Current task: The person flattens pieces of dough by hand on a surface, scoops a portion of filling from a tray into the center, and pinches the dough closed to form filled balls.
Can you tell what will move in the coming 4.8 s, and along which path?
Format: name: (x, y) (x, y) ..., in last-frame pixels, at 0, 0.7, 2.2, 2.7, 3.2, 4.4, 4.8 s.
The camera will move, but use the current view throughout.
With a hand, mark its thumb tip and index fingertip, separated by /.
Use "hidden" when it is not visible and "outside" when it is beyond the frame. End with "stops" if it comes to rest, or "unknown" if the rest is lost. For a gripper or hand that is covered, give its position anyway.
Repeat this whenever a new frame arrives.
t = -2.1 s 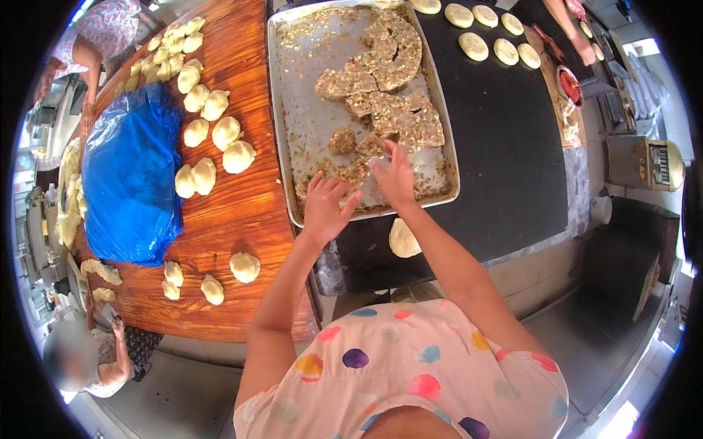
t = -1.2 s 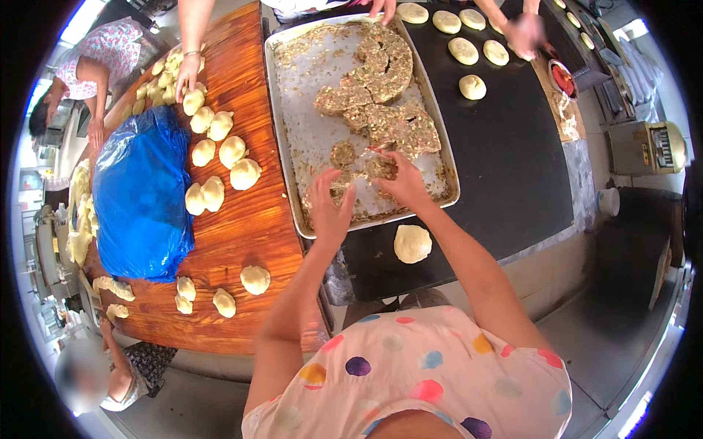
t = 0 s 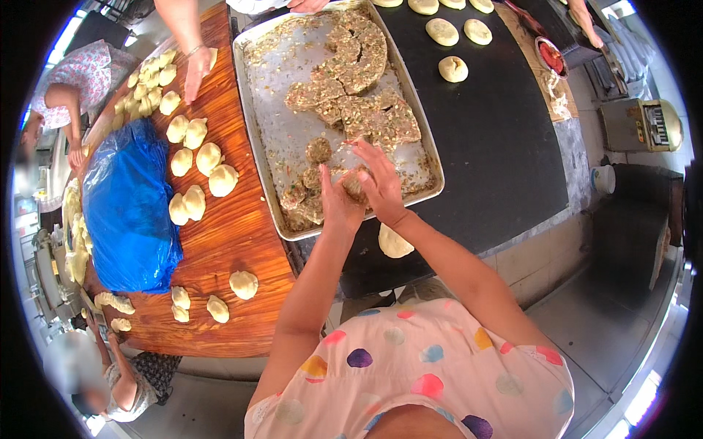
pale dough piece: (394, 241) (394, 241) (394, 241) (391, 234) (473, 225) (462, 217) (397, 249)
brown filling portion: (354, 184) hidden hidden (364, 167) stops
left hand: (321, 167)/(358, 164) (336, 163)/(356, 163) (372, 189)/(358, 137) (361, 238)/(362, 234) unknown
right hand: (356, 175)/(355, 168) (352, 183)/(352, 181) (353, 123)/(330, 119) (392, 229)/(402, 220) (476, 243)/(476, 234) (467, 215)/(473, 214) (418, 228)/(421, 214)

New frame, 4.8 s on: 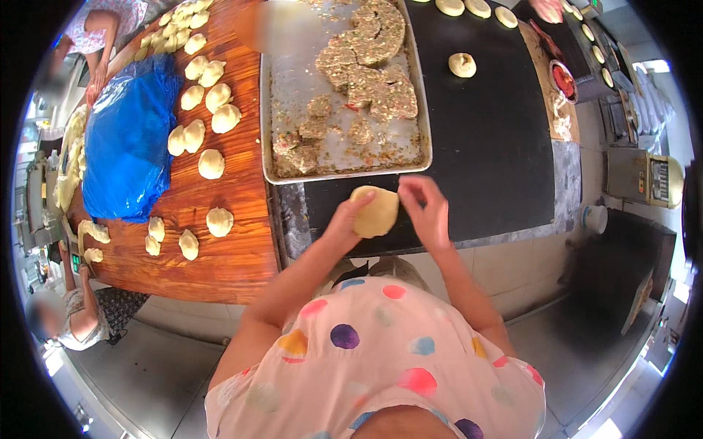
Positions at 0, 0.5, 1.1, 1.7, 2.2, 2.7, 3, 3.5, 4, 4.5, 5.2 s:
pale dough piece: (375, 212) (291, 201) (407, 168) (439, 183) (422, 196) (407, 182) (397, 195) (409, 173) (415, 183) (451, 178) (497, 216)
brown filling portion: (360, 132) (360, 136) (400, 160) (419, 169) (423, 173) hidden hidden hidden (403, 153) (425, 139) (462, 184)
left hand: (370, 193)/(382, 195) (288, 192)/(291, 185) (393, 144)/(401, 134) (417, 152)/(423, 143) (416, 131)/(440, 148) (380, 140)/(395, 138) (385, 132)/(401, 145) (379, 138)/(389, 133) (378, 128)/(405, 126) (423, 125)/(410, 103) (463, 167)/(464, 147)
right hand: (399, 193)/(405, 181) (349, 148)/(366, 123) (455, 151)/(436, 130) (466, 139)/(436, 124) (431, 139)/(416, 139) (393, 152)/(394, 136) (402, 146)/(391, 145) (390, 143)/(389, 130) (433, 126)/(398, 134) (396, 163)/(435, 110) (434, 184)/(453, 150)

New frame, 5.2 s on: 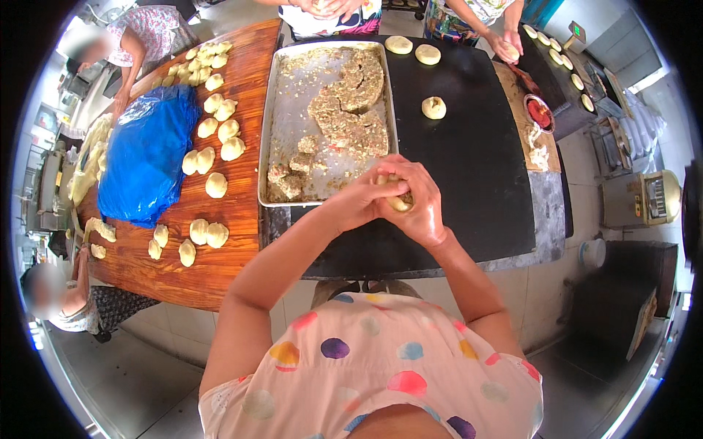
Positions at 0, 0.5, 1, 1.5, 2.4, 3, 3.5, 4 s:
pale dough piece: (397, 193) (391, 193) (387, 185) (369, 184) (367, 183) (394, 181) (398, 204) (446, 194)
left hand: (401, 179)/(408, 166) (378, 164)/(394, 158) (341, 141)/(378, 138) (347, 141)/(385, 138) (362, 164)/(380, 158) (387, 154)/(410, 153) (395, 161)/(421, 173) (352, 186)/(369, 192)
right hand: (380, 196)/(388, 164) (385, 176)/(385, 159) (372, 179)/(382, 167) (354, 182)/(367, 160) (376, 174)/(375, 163) (412, 168)/(417, 146) (417, 184)/(405, 186) (468, 173)/(465, 177)

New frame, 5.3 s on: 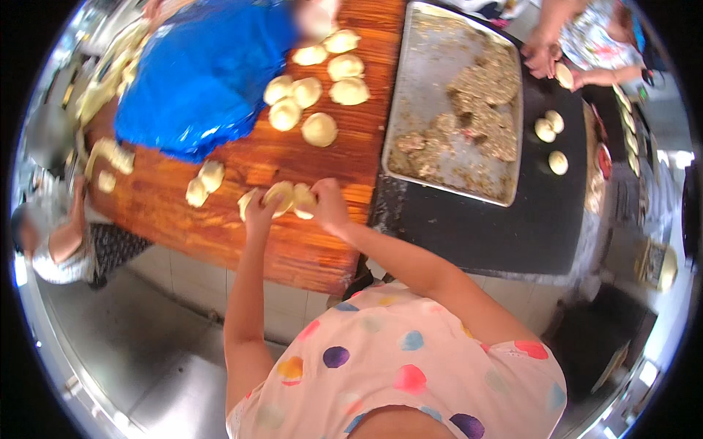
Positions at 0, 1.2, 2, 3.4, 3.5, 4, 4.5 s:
pale dough piece: (304, 201) (506, 235) (512, 233) (423, 197) (420, 184) (493, 154) (534, 190)
pale dough piece: (279, 199) (436, 229) (450, 233) (444, 231) stops
brown filling portion: (446, 124) (446, 124) (446, 124) (441, 119) (447, 115) (483, 160) (517, 187)
left hand: (279, 195)/(272, 198) (425, 223)/(418, 215) (453, 248)/(459, 218) (410, 194)/(410, 189) (408, 184)/(409, 180) (469, 140)/(476, 143) (505, 173)/(500, 163)
right hand: (299, 204)/(313, 192) (495, 206)/(512, 197) (500, 213)/(518, 205) (426, 118)/(446, 113) (433, 117)/(447, 109) (468, 172)/(482, 140) (517, 172)/(512, 161)

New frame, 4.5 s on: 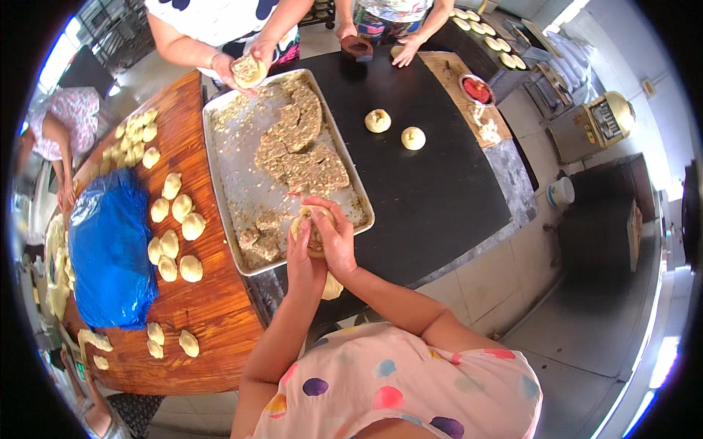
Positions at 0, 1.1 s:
left hand: (305, 223)/(307, 212) (289, 205)/(312, 211)
right hand: (317, 212)/(310, 204) (305, 211)/(305, 218)

